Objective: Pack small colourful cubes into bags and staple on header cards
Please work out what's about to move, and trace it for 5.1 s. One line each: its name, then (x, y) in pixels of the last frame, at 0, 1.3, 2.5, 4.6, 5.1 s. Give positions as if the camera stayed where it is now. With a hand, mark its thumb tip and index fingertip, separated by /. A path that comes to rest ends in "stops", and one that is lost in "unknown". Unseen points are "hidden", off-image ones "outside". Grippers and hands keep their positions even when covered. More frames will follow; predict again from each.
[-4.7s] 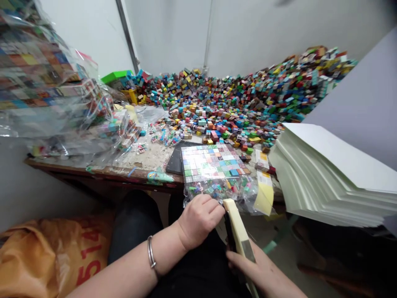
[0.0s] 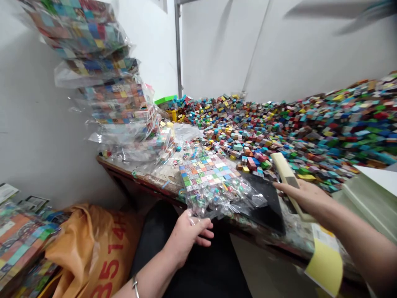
clear plastic bag of colourful cubes: (214, 184) (212, 182) (209, 181) (207, 193) (207, 193)
cream and black stapler: (290, 184) (266, 191) stops
green printed header card: (381, 178) hidden hidden hidden (230, 194)
left hand: (208, 218)/(204, 213) (202, 224)/(201, 220) (201, 223)/(201, 220) unknown
right hand: (274, 181)/(279, 189) (222, 209)/(219, 212) (224, 209)/(214, 214) unknown

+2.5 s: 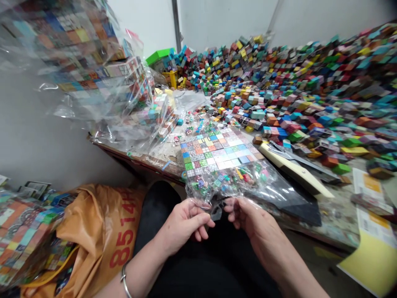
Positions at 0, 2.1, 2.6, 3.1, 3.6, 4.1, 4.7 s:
clear plastic bag of colourful cubes: (223, 167) (220, 187) stops
green printed header card: hidden hidden (263, 190) (207, 237) (202, 231) (203, 226) (221, 288)

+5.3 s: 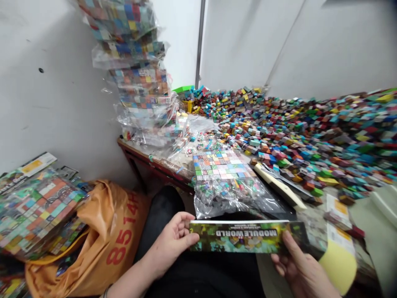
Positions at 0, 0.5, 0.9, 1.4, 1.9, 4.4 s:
clear plastic bag of colourful cubes: (226, 182) (226, 182) (227, 170) (222, 171) (228, 170) (214, 170)
green printed header card: (247, 237) (246, 215) (237, 205) (232, 206) (233, 205) (225, 206)
left hand: (198, 235)/(195, 222) (200, 209)/(196, 203) (204, 199)/(207, 199) (204, 200)/(201, 199) (205, 199)/(202, 202) (196, 195)/(195, 198)
right hand: (277, 233)/(274, 236) (272, 214)/(268, 215) (260, 203)/(257, 207) (255, 203)/(255, 217) (248, 201)/(241, 206) (251, 201)/(256, 200)

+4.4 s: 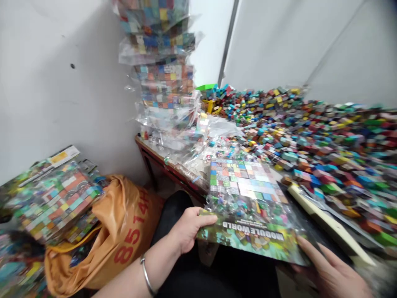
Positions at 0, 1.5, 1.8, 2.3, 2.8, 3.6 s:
left hand: (218, 218)/(216, 219) (221, 214)/(221, 216) (248, 273)/(243, 255) (256, 225)/(253, 223) (258, 227)/(249, 219) (260, 226)/(247, 218)
right hand: (291, 238)/(294, 235) (301, 233)/(297, 236) (302, 234)/(296, 235) (304, 234)/(298, 239) (343, 241)/(331, 242) (311, 230)/(312, 250)

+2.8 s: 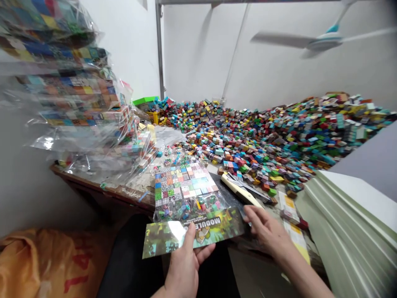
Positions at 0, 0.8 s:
right hand: (245, 207)/(243, 210) (229, 208)/(234, 223)

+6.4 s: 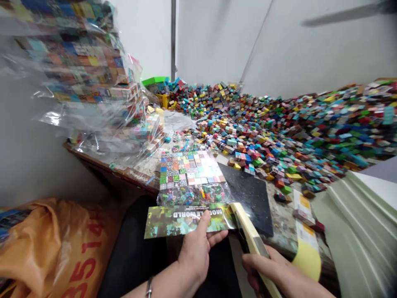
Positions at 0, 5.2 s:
green printed header card: (192, 220) (204, 220)
left hand: (207, 211)/(206, 208) (170, 215)/(171, 218)

